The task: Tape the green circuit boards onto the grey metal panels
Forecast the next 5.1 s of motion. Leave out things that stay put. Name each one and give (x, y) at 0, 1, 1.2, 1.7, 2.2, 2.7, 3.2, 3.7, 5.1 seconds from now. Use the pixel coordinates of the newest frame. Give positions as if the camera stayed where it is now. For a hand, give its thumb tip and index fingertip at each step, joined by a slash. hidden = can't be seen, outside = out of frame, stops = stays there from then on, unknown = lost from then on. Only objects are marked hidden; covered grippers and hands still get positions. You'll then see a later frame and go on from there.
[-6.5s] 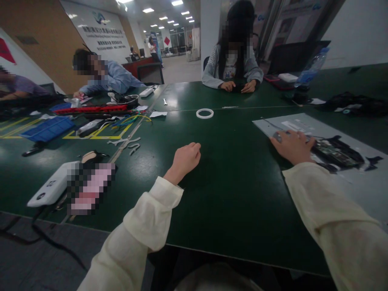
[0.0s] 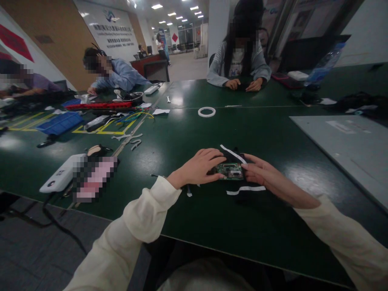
grey metal panel: (355, 150) (355, 156) (355, 157) (345, 162) (326, 166) (313, 165) (305, 168) (298, 169) (249, 179)
right hand: (241, 165)/(237, 155) (299, 149)/(308, 144) (298, 150)/(307, 144) (286, 151)/(289, 145) (268, 157)/(266, 150) (261, 161)/(257, 154) (260, 161)/(254, 162) (259, 164)/(257, 175) (231, 229)/(236, 237)

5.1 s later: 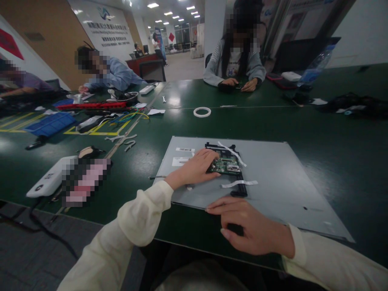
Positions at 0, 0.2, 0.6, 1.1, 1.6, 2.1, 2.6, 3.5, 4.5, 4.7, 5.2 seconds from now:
grey metal panel: (242, 179) (242, 179) (232, 175) stops
long white tape strip: (233, 152) (236, 153) (234, 154) (234, 154) (234, 154) (234, 154) (234, 154) (234, 154) (233, 151) (238, 151) (244, 154)
left hand: (219, 176)/(222, 162) (222, 177)/(224, 162) (218, 172)/(221, 155) (169, 130)/(171, 131) (171, 131)/(171, 131) (168, 129)/(170, 129) (167, 126)/(169, 123) (156, 170)/(156, 160) (157, 177)/(153, 165) (156, 177)/(153, 165) (194, 197)/(200, 181)
right hand: (223, 231)/(229, 239) (222, 230)/(227, 238) (221, 227)/(225, 237) (222, 227)/(225, 237) (220, 227)/(223, 236) (232, 181)/(223, 168) (327, 152)/(312, 141) (290, 158)/(291, 146) (233, 176)/(228, 144) (237, 176)/(234, 144) (235, 169)/(240, 144)

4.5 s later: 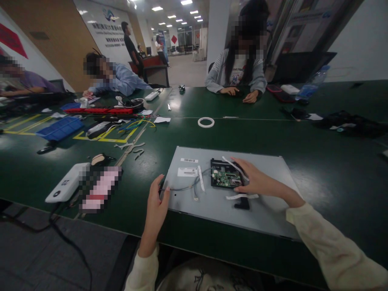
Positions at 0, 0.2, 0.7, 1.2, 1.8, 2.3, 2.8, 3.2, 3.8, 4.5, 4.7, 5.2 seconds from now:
green circuit board in black frame: (226, 175) (230, 176) (231, 174) (229, 175) (234, 183) (233, 183) (226, 179) (225, 179) (225, 179) (225, 179) (225, 180) (226, 182)
long white tape strip: (236, 167) (240, 167) (245, 170) (242, 186) (226, 194) (217, 192) stops
white tape strip: (241, 196) (246, 195) (240, 197) (226, 195) hidden hidden hidden hidden hidden (211, 164) stops
left hand: (167, 187)/(163, 176) (167, 187)/(163, 177) (202, 208)/(206, 193) (229, 197)/(227, 179) (236, 179)/(236, 171) (231, 175)/(237, 171) (225, 171)/(231, 167) (225, 171)/(229, 168) (224, 172)/(227, 168) (204, 162)/(208, 154) (203, 165)/(207, 157) (204, 168)/(207, 160)
right hand: (235, 189)/(231, 158) (239, 189)/(236, 159) (237, 182)/(242, 159) (250, 176)/(245, 165) (232, 205)/(220, 186) (254, 175)/(247, 167) (252, 176)/(252, 179) (255, 173)/(249, 166) (265, 174)/(262, 179) (237, 188)/(234, 166) (235, 191)/(231, 169) (238, 199)/(230, 173)

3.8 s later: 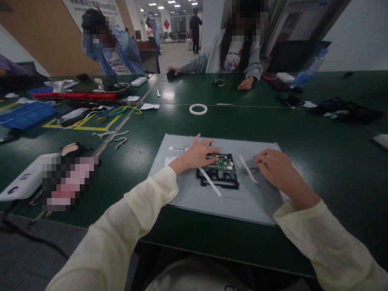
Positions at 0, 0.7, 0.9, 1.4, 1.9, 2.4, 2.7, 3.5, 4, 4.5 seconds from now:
left hand: (217, 159)/(220, 156) (194, 148)/(199, 141) (194, 152)/(198, 144) (195, 155)/(198, 148) (198, 154)/(201, 153) (199, 149)/(198, 152) (202, 144)/(199, 147) (203, 148)/(202, 152) (202, 148)/(201, 152) (199, 148)/(201, 149)
right hand: (260, 161)/(257, 167) (230, 177)/(228, 153) (229, 179)/(224, 156) (231, 188)/(223, 160) (230, 188)/(223, 160) (230, 188)/(224, 159) (230, 189)/(224, 160) (227, 169)/(224, 146) (208, 166)/(204, 149) (208, 168)/(204, 149)

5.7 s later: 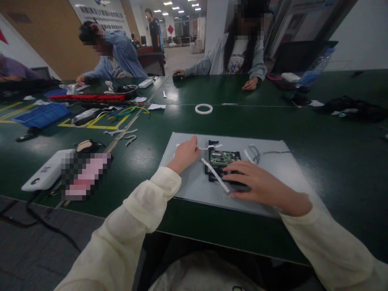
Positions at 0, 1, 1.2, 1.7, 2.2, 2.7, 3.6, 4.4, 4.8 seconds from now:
left hand: (195, 149)/(196, 144) (207, 158)/(204, 161) (205, 161)/(204, 161) (206, 155)/(205, 157) (207, 156)/(207, 157) (208, 158)/(208, 158) (205, 156)/(206, 155) (221, 168)/(227, 160) (222, 171)/(227, 164)
right hand: (233, 193)/(223, 180) (231, 183)/(225, 182) (231, 183)/(225, 182) (229, 186)/(222, 185) (230, 190)/(221, 188) (224, 196)/(217, 195) (237, 175)/(231, 174) (253, 158)/(249, 155) (254, 167)/(259, 169)

